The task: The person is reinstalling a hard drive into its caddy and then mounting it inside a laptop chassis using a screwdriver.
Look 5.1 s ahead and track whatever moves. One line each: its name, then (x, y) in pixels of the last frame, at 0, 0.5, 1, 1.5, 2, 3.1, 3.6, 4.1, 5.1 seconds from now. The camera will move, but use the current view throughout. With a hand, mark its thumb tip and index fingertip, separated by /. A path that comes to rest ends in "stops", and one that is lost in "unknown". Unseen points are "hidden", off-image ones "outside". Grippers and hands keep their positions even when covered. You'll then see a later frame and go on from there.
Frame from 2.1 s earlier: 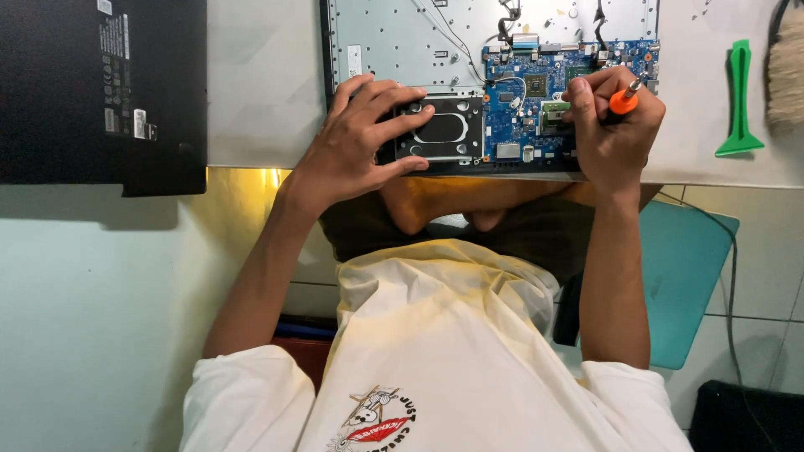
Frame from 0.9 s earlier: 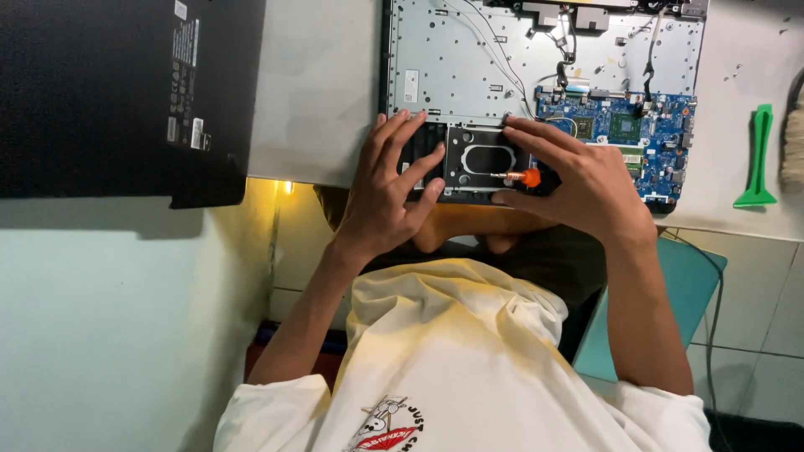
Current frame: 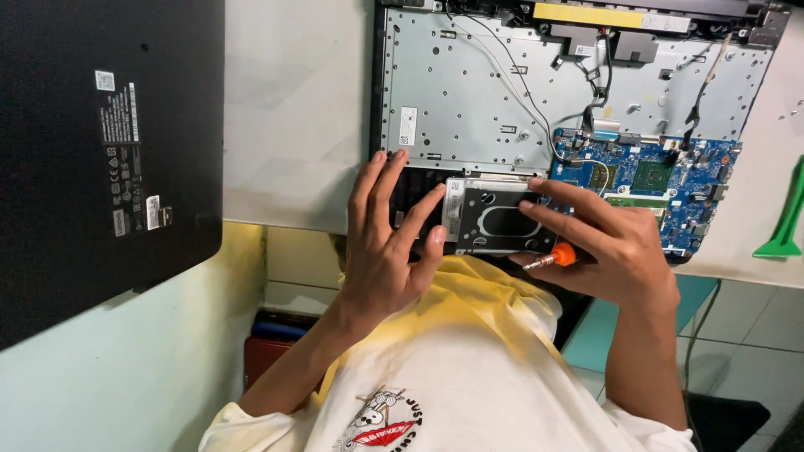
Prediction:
black metal drive caddy: (506, 220) (514, 214) (507, 231) (503, 250) (489, 270) (499, 226) (499, 224) (501, 227) (493, 236)
orange and black screwdriver: (563, 255) (581, 242) (561, 244) (553, 254) (590, 326) (626, 264) (620, 264) (617, 263) (531, 250)
left hand: (436, 226)/(444, 186) (434, 219)/(449, 178) (416, 217)/(445, 188) (458, 252)/(460, 200) (476, 222)/(489, 203) (492, 249)/(521, 194) (494, 244)/(520, 193) (491, 247)/(522, 201) (425, 236)/(440, 212)
right hand: (515, 255)/(525, 207) (517, 245)/(534, 200) (509, 256)/(525, 206) (503, 262)/(521, 218) (540, 314)/(542, 265) (583, 254)/(581, 221) (578, 256)/(577, 223) (576, 257)/(577, 219) (493, 262)/(501, 208)

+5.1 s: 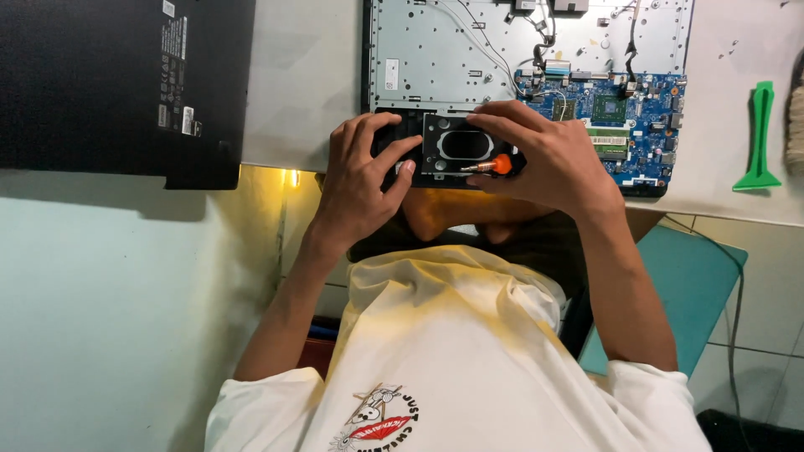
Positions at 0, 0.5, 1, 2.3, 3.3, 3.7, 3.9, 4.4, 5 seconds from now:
black metal drive caddy: (464, 146) (501, 129) (509, 133) stops
orange and black screwdriver: (501, 164) (558, 151) (568, 154) (570, 150) (570, 148) (573, 149) stops
left hand: (408, 161)/(421, 141) (438, 169)/(425, 135) (441, 158)/(432, 121) (436, 169)/(433, 118) (442, 173)/(463, 153) (444, 189)/(463, 149) (444, 190)/(453, 150) (446, 167)/(435, 103) (450, 164)/(434, 118)
right hand: (470, 183)/(470, 123) (501, 169)/(514, 103) (510, 168)/(525, 106) (508, 165)/(523, 105) (508, 169)/(522, 105) stops

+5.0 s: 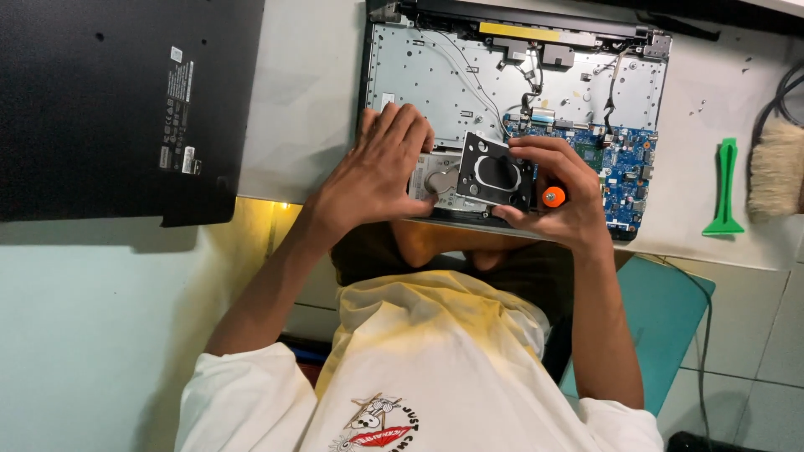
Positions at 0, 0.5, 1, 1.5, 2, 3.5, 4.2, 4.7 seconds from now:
black metal drive caddy: (496, 173) (484, 179) (515, 141) (608, 14) (591, 24) (589, 37) outside outside
silver hard drive: (451, 182) (467, 178) (506, 141) outside (587, 28) (584, 42) outside outside
orange and black screwdriver: (553, 197) (528, 211) (566, 188) (704, 49) (692, 35) (698, 57) (680, 54) (747, 10)
left hand: (437, 197)/(423, 155) (437, 157)/(444, 134) (483, 149)/(484, 106) (552, 18)/outside (554, 40)/(591, 2) (569, 32)/outside outside outside
right hand: (495, 208)/(509, 151) (487, 205)/(493, 163) (516, 175)/(529, 133) (633, 35)/outside (622, 26)/(629, 1) (628, 58)/(632, 38) (636, 55)/(646, 18) (712, 35)/(746, 9)

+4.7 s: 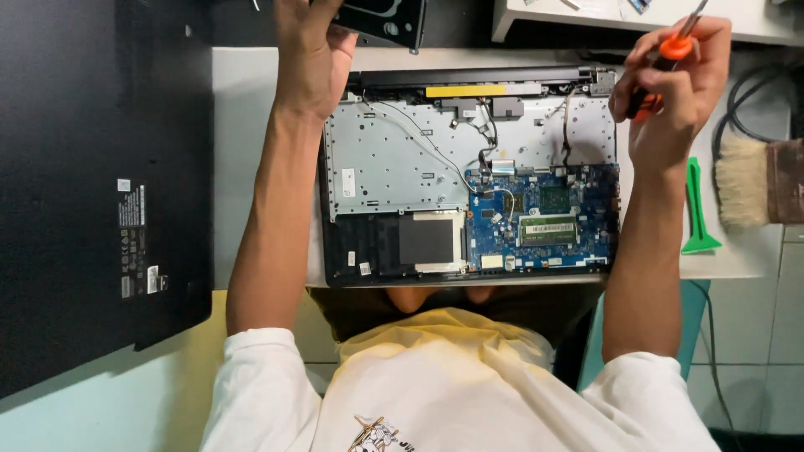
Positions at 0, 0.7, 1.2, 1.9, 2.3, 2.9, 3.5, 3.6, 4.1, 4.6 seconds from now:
black metal drive caddy: (379, 18) (436, 64) (429, 85) (435, 105) (441, 83) (464, 123) (483, 110) (486, 111) (481, 110) (475, 104)
silver hard drive: (459, 36) (455, 56) (446, 90) (445, 115) (460, 82) (481, 132) (489, 116) (497, 110) (492, 109) (478, 107)
orange and black screwdriver: (673, 50) (665, 162) (601, 30) (537, 97) (579, 66) (528, 120) (539, 99) (545, 96) (536, 98) (525, 109)
left hand: outside (438, 45)/(418, 5) (433, 60)/(437, 28) (448, 81)/(458, 59) (453, 63)/(455, 24) (485, 99)/(501, 52) (495, 95)/(519, 32) (510, 119)/(525, 39) (508, 113)/(516, 44) (495, 77)/(506, 16)
right hand: (646, 76)/(672, 50) (651, 175)/(661, 145) (613, 45)/(598, 14) (537, 111)/(555, 82) (556, 83)/(548, 57) (490, 138)/(500, 85) (501, 110)/(509, 69) (504, 108)/(514, 65) (502, 107)/(510, 65) (477, 159)/(498, 61)

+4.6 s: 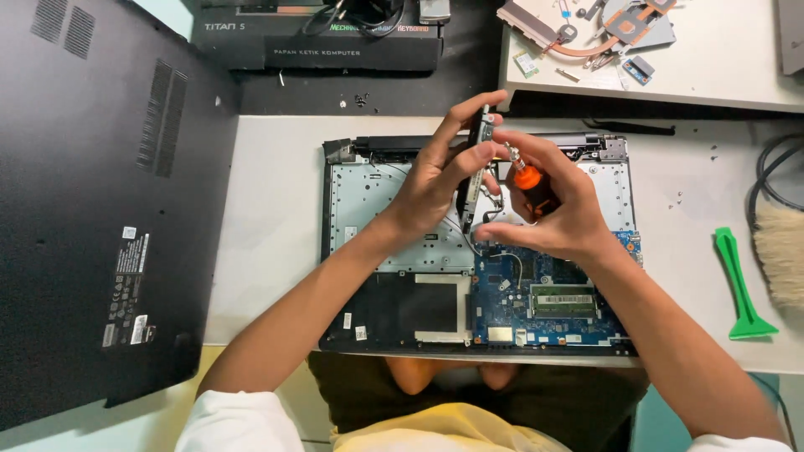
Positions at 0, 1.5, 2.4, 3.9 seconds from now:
black metal drive caddy: (475, 173) (481, 172) (444, 115) (448, 118)
silver hard drive: (479, 176) (490, 180) (452, 94) (456, 96)
orange and black screwdriver: (528, 178) (526, 179) (533, 153) (526, 145)
left hand: (493, 148)/(504, 93) (497, 167)/(503, 110) (482, 143)/(479, 104) (474, 133)/(476, 102)
right hand: (480, 227)/(497, 133) (488, 228)/(506, 132) (530, 165)/(524, 142) (528, 144)/(526, 143)

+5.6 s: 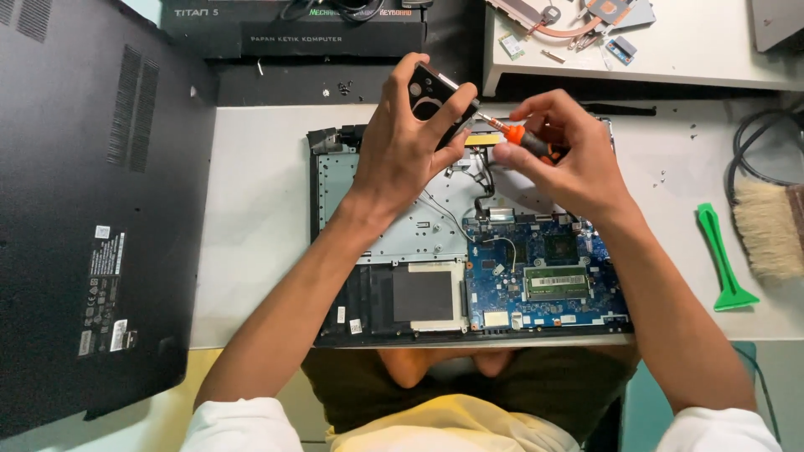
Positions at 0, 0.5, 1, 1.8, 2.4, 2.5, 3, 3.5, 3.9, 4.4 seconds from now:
black metal drive caddy: (438, 105) (438, 108) (438, 110) (439, 112) (442, 115) (446, 119) (448, 119) (439, 118) stops
silver hard drive: (447, 83) (446, 88) (447, 90) (448, 91) (452, 94) (455, 100) (459, 99) (446, 115) (436, 128) (443, 132)
orange and black screwdriver: (515, 133) (512, 136) (515, 137) (518, 135) (517, 146) (519, 151) (518, 150) (621, 132) (679, 228) (675, 219)
left hand: (461, 126)/(467, 89) (463, 127)/(471, 90) (461, 131)/(471, 94) (460, 130)/(468, 94) (459, 136)/(472, 98) (462, 140)/(472, 99) (461, 134)/(475, 99) (474, 127)/(435, 56) (455, 100)/(439, 77) (460, 107)/(441, 72)
right hand: (502, 145)/(521, 134) (500, 151)/(517, 126) (504, 150)/(519, 122) (507, 140)/(508, 133) (497, 163)/(501, 129) (499, 162)/(501, 133) (500, 160)/(493, 126) (607, 151)/(606, 103) (669, 234)/(669, 211) (668, 224)/(667, 203)

